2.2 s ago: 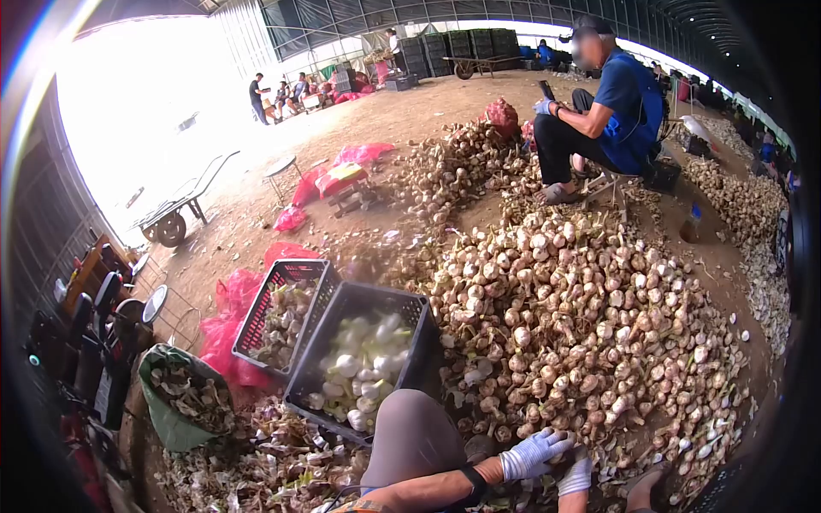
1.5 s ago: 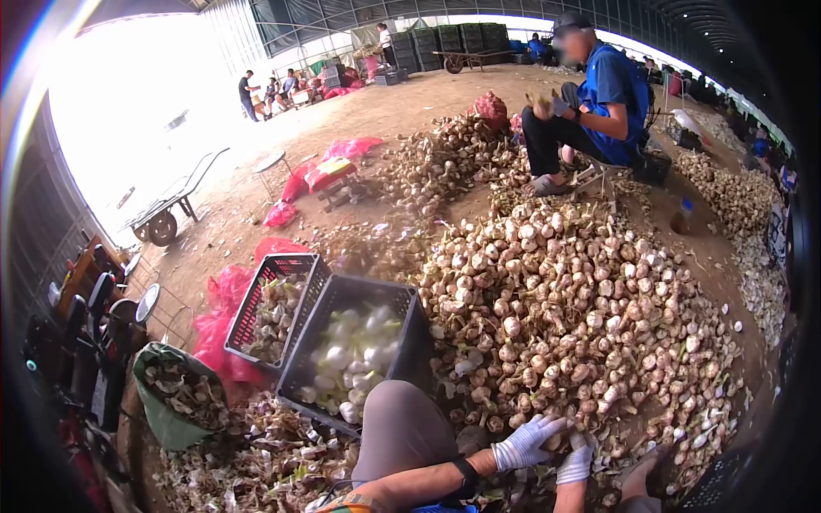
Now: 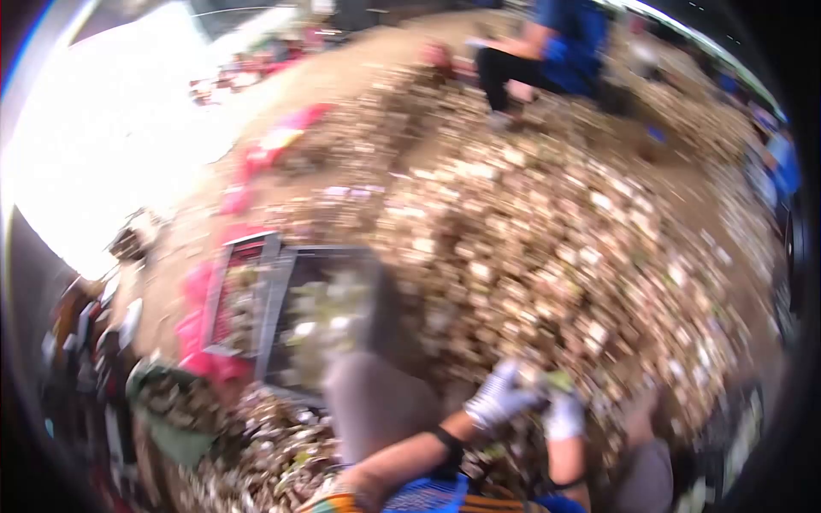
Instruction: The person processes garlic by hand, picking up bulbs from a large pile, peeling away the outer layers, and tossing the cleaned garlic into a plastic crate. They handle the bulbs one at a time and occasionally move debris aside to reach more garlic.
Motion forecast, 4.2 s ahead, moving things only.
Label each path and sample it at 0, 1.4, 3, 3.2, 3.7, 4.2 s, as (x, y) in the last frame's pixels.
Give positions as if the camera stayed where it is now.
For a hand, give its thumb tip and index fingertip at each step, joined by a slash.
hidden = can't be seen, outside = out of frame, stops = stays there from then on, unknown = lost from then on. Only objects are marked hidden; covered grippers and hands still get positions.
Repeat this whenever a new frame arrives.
garlic bulb: (536, 378) (528, 391) (557, 381) (542, 388) (486, 344) hidden
left hand: (540, 395)/(539, 367) (526, 391)/(544, 373) (526, 420)/(532, 400) (530, 393)/(528, 380) (510, 451)/(514, 450) (497, 446)/(502, 449)
right hand: (545, 386)/(544, 378) (556, 398)/(552, 371) (567, 367)/(565, 368) (559, 371)/(552, 370) (514, 334)/(503, 331) (495, 414)/(493, 402)

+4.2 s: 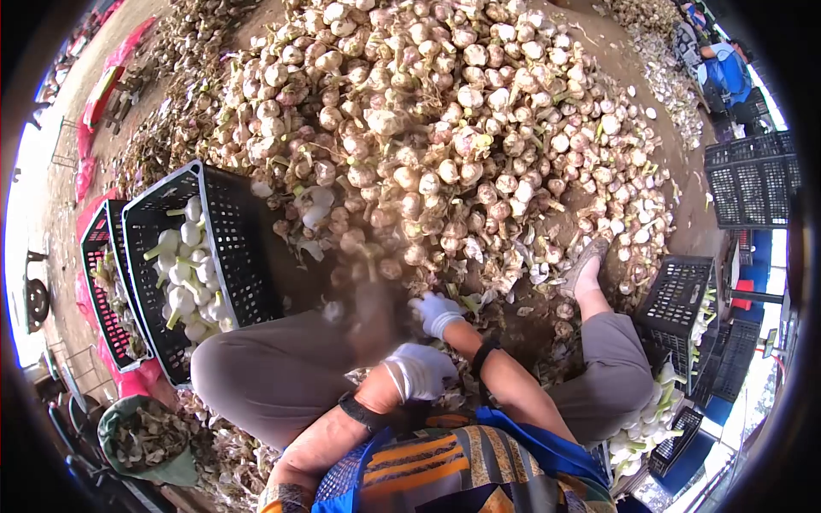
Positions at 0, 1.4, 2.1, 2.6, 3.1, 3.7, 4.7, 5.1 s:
garlic bulb: hidden (455, 285) (445, 299) (444, 306) (440, 300) (460, 283) hidden hidden
garlic bulb: hidden hidden hidden hidden hidden hidden (462, 220) (467, 241)
left hand: (440, 382)/(446, 379) (458, 313)/(456, 271) (451, 322)/(453, 285) (447, 316)/(447, 283) (424, 289)/(449, 288) (415, 306)/(405, 275) (439, 329)/(439, 318) (447, 301)/(433, 259)
right hand: (423, 316)/(416, 300) (471, 273)/(465, 262) (476, 314)/(481, 269) (468, 313)/(461, 288) (465, 297)/(469, 253) (487, 267)/(480, 261) (455, 224)/(471, 211) (465, 246)/(464, 235)

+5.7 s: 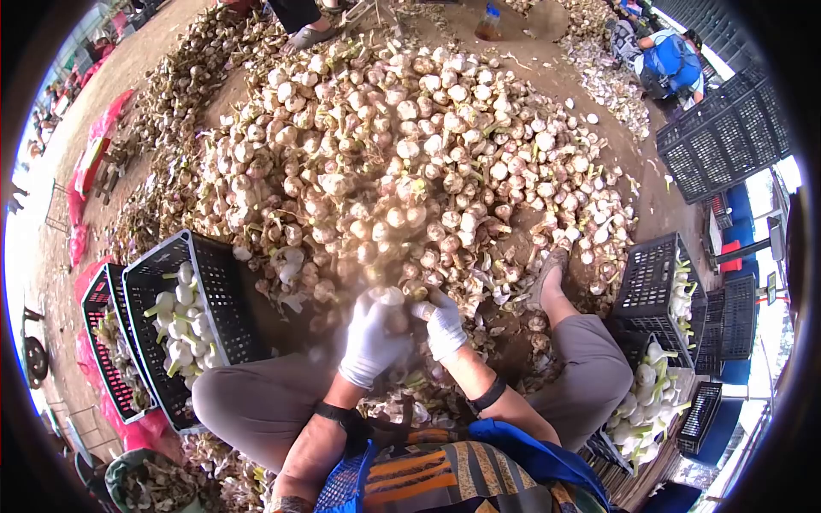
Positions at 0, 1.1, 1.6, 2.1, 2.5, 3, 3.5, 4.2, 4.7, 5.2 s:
garlic bulb: (389, 305) (394, 308) (395, 313) (404, 334) (382, 312) (420, 292) (432, 281) (410, 306) (430, 287) hidden
left hand: (403, 332)/(395, 295) (410, 333)/(385, 290) (376, 306)/(384, 288) (383, 321)/(407, 325) (381, 309)/(384, 297) (402, 341)/(398, 331) (410, 359)/(405, 350) (388, 319)/(392, 315) (395, 331)/(384, 330) (391, 356)/(394, 353)
right hand: (411, 303)/(409, 286) (413, 298)/(412, 275) (417, 314)/(413, 280) (417, 305)/(407, 297) (409, 312)/(405, 289) (445, 275)/(441, 272) (453, 281)/(454, 270) (425, 324)/(420, 314) (469, 272)/(457, 275) (358, 288)/(349, 264)

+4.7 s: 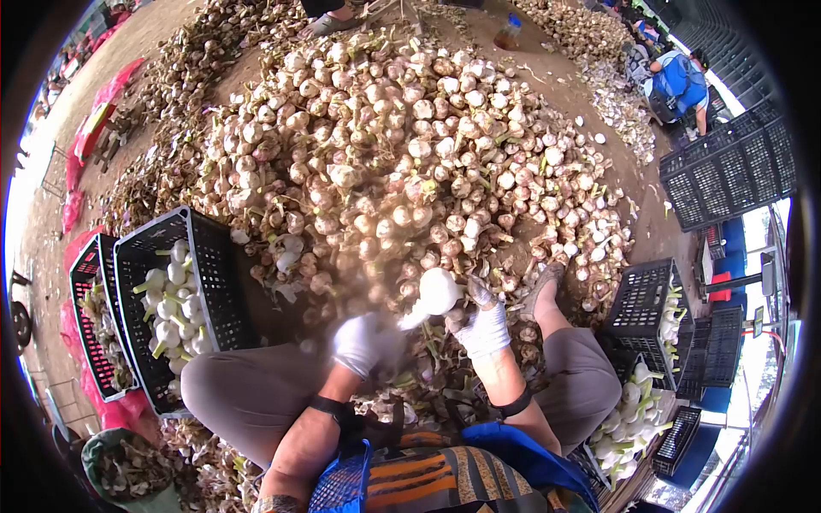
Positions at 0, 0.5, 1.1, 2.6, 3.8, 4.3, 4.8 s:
garlic bulb: hidden hidden (428, 297) (398, 318) (384, 318) (390, 316) (412, 311)
left hand: (395, 331)/(382, 329) (388, 355)/(391, 353) (398, 338)/(401, 323) (397, 337)/(401, 302) (389, 316)/(382, 299) (370, 302)/(390, 305) (383, 313)/(376, 301)
right hand: (478, 278)/(465, 280) (362, 284)/(355, 259) (427, 306)/(430, 297) (410, 311)/(412, 290) (410, 330)/(398, 315) (439, 297)/(445, 274) (437, 304)/(437, 298)

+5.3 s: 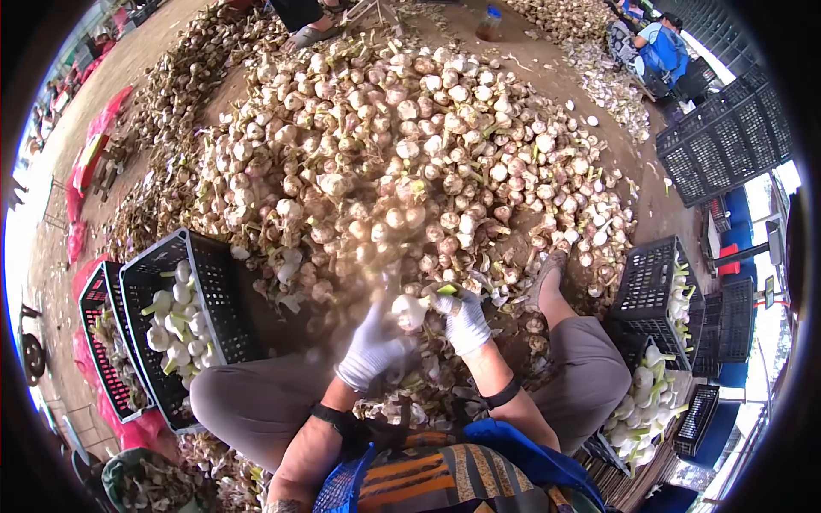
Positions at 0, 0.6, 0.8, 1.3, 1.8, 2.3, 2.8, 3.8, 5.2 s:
garlic bulb: (408, 312) (391, 315) (382, 321) (388, 355) (383, 350) (392, 294) (176, 361) hidden hidden
garlic bulb: hidden hidden hidden hidden hidden hidden hidden (396, 314) (366, 316)
left hand: (414, 340)/(399, 300) (404, 339)/(386, 301) (364, 332)/(402, 326) (381, 353)/(400, 362) (364, 358)/(387, 332) (366, 388)/(368, 375) (366, 365)/(371, 360) (367, 342)/(368, 331) (374, 336)/(363, 299)
right hand: (438, 294)/(434, 291) (411, 310)/(406, 294) (413, 326)/(414, 293) (434, 371)/(419, 354) (430, 366)/(418, 349) (418, 279)/(413, 279) (370, 289)/(365, 277) (404, 323)/(399, 309) (383, 308)/(384, 280)

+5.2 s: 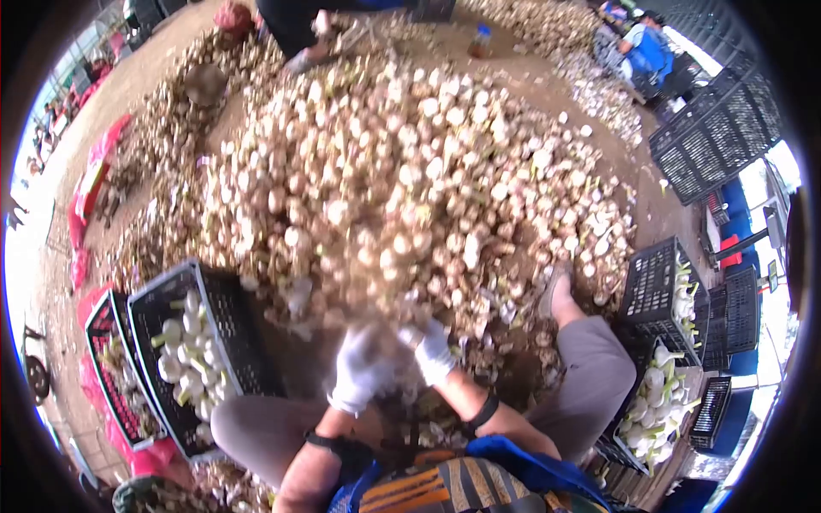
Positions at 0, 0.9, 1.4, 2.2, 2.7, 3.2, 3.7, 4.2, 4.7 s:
garlic bulb: (382, 341) (381, 339) (386, 334) (385, 348) (382, 340) (396, 347) (417, 306) (379, 317) hidden
left hand: (392, 360)/(379, 325) (385, 351)/(372, 321) (391, 357)/(379, 326) (378, 342)/(382, 336) (377, 335)/(380, 334) (371, 345)/(364, 326) (406, 372)/(403, 354) (331, 317)/(352, 310) (370, 340)/(369, 334)
right hand: (399, 333)/(397, 305) (407, 329)/(402, 312) (396, 331)/(396, 307) (405, 345)/(391, 327) (414, 334)/(412, 323) (410, 329)/(405, 324) (439, 305)/(434, 300) (409, 313)/(398, 305) (418, 347)/(409, 328)

